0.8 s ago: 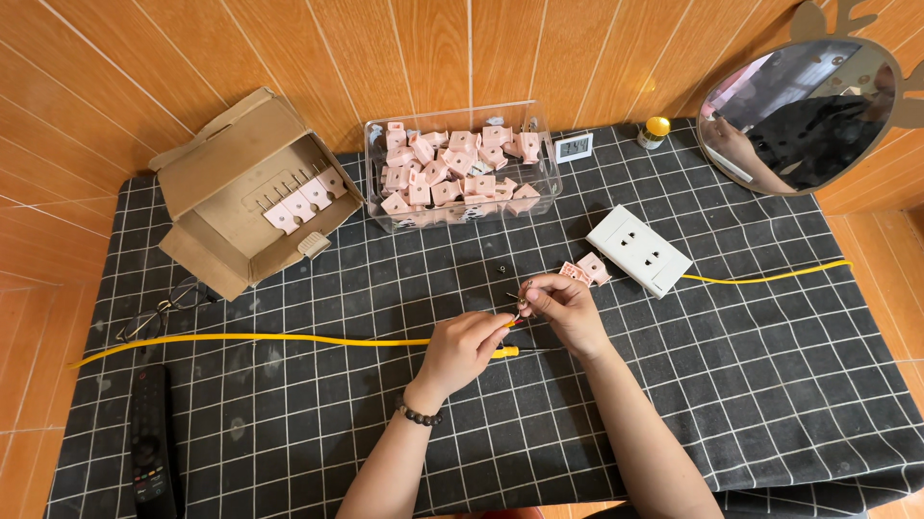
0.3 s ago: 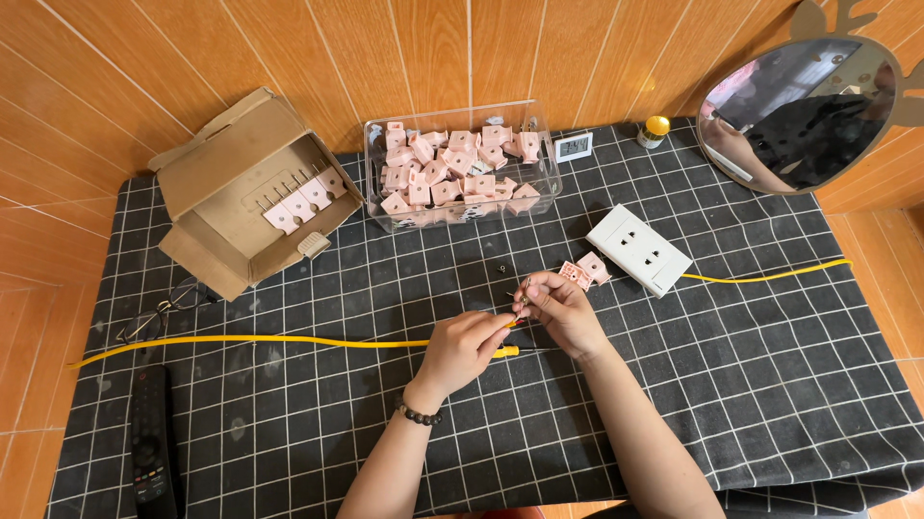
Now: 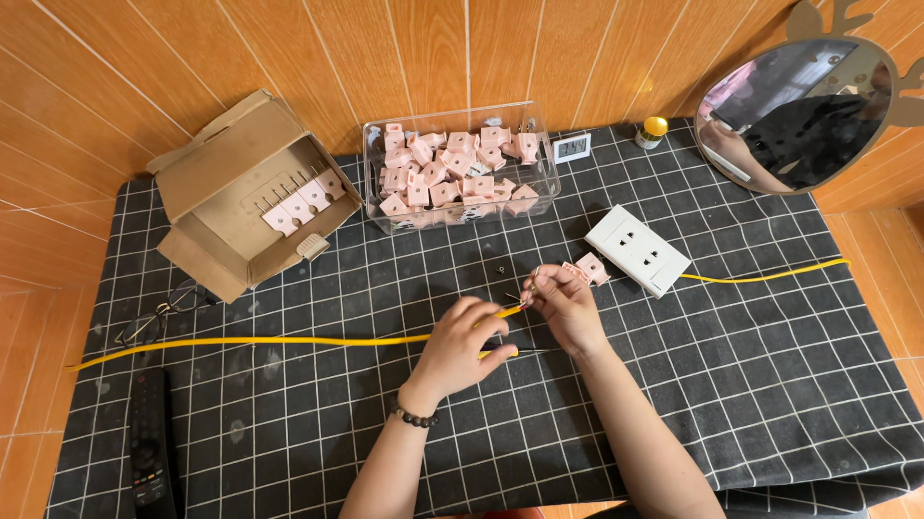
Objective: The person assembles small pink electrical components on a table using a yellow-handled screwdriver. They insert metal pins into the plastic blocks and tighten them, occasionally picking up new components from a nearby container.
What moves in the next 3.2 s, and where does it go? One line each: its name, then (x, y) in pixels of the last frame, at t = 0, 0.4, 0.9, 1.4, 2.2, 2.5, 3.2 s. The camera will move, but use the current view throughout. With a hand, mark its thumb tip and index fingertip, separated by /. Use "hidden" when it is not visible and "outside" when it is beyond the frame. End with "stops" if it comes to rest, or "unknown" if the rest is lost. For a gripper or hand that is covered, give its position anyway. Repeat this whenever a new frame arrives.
yellow-handled screwdriver: (510, 352) (507, 349) (467, 307) stops
small pink plug piece with metal pins: (530, 296) (548, 284) (539, 292) stops
left hand: (512, 347)/(505, 334) (503, 357)/(498, 343) (471, 311)/(466, 303) (461, 306)/(463, 308) (448, 291)/(458, 306) (446, 288)/(458, 304) (468, 308)/(472, 300)
right hand: (539, 277)/(532, 273) (553, 267)/(548, 263) (545, 272)/(540, 267) stops

